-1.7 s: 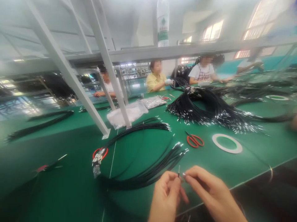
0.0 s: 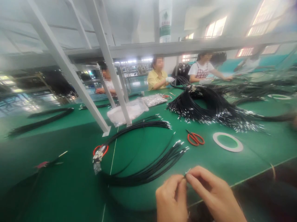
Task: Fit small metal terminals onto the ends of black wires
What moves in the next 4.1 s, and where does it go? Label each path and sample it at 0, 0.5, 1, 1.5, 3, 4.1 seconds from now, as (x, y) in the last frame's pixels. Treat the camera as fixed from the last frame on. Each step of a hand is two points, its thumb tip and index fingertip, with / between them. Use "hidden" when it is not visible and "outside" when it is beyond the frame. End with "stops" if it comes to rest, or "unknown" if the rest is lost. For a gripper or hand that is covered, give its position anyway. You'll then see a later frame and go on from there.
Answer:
black wire with stripped end: (185, 176) (189, 172) (183, 173) (181, 170) (182, 173) (180, 175)
thin white-backed foil tape strip: (187, 174) (204, 199) (198, 198) (184, 171) (185, 174) (181, 173)
left hand: (182, 179)/(190, 185) (185, 184)/(186, 173) (181, 177)/(183, 172) (181, 173)/(180, 169) (181, 174)/(181, 178) (178, 173)/(180, 187)
right hand: (186, 175)/(187, 184) (187, 174)/(189, 184) (183, 173)/(183, 184) (183, 172)/(180, 178) (186, 175)/(183, 180) (182, 171)/(178, 178)

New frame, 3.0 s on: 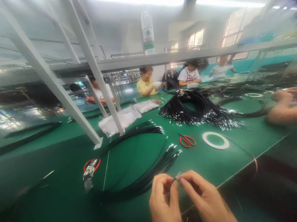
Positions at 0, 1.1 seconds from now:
left hand: (174, 180)/(175, 184) (171, 179)/(175, 193)

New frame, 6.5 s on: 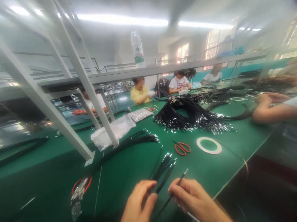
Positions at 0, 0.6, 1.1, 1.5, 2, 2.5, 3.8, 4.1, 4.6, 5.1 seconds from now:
black wire with stripped end: (173, 194) (176, 190) (177, 189) (178, 181) (177, 180) (175, 179) (174, 197) stops
thin white-backed foil tape strip: (192, 216) (190, 219) (188, 221) outside hidden hidden (190, 214) (186, 197) (185, 200) (185, 200)
left hand: (155, 194)/(160, 185) (173, 182)/(180, 182) (174, 181)/(182, 182) (180, 182)/(186, 189) (177, 180)/(187, 184) unknown
right hand: (168, 183)/(171, 199) (165, 197)/(177, 214) (166, 197)/(177, 216) (165, 198)/(175, 217) (164, 200)/(173, 215) (166, 200)/(172, 213) (188, 190)/(184, 197) (189, 200)/(186, 205) (190, 204)/(185, 209) (190, 205)/(184, 210)

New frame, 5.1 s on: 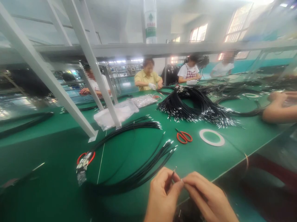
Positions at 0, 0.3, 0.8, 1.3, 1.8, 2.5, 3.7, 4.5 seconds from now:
black wire with stripped end: (172, 178) (171, 173) (177, 172) (179, 173) (179, 174) (183, 175) (179, 174) (176, 181)
thin white-backed foil tape strip: (182, 180) (185, 176) (180, 173) (181, 173) (182, 172) (193, 197) (191, 200) (192, 195)
left hand: (181, 182)/(180, 187) (178, 174)/(177, 175) (178, 173)/(185, 178) (176, 176)/(184, 176) (175, 177)/(184, 176) (180, 183)/(180, 172) (179, 173)/(180, 173) unknown
right hand: (186, 185)/(180, 188) (186, 179)/(182, 182) (181, 173)/(179, 181) (181, 174)/(179, 178) (181, 172)/(180, 180) (183, 172)/(187, 183) (178, 170)/(179, 181) (180, 176)/(177, 180)

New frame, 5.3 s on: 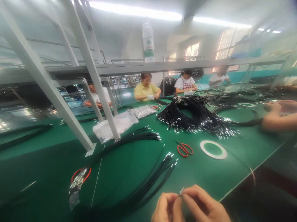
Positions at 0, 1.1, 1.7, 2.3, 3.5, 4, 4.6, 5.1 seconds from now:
black wire with stripped end: hidden (181, 204) (181, 211) (179, 210) (193, 216) hidden hidden hidden
black wire with stripped end: hidden hidden hidden hidden hidden hidden outside (151, 200)
thin white-backed foil tape strip: hidden (191, 221) outside outside outside hidden hidden outside

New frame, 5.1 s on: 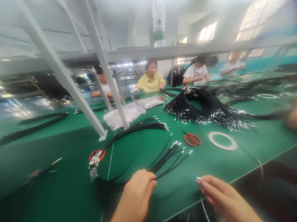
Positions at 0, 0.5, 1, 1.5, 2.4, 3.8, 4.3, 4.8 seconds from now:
black wire with stripped end: (159, 177) (170, 183) (171, 181) (172, 178) (163, 184) (176, 184) stops
thin white-backed foil tape strip: (203, 205) (179, 198) hidden hidden (192, 208) (198, 209) (193, 183) (190, 188)
left hand: (153, 180)/(157, 184) (164, 190)/(165, 198) (176, 166)/(177, 187) (169, 165)/(175, 176) (163, 161)/(169, 173) (193, 184)/(191, 182) (188, 183)/(187, 184) (191, 190)/(189, 195)
right hand: (198, 180)/(198, 186) (169, 177)/(170, 185) (164, 193)/(168, 205) (167, 190)/(170, 203) (179, 181)/(174, 182) (194, 184)/(197, 204) (194, 185)/(193, 191) (194, 192)/(189, 198)

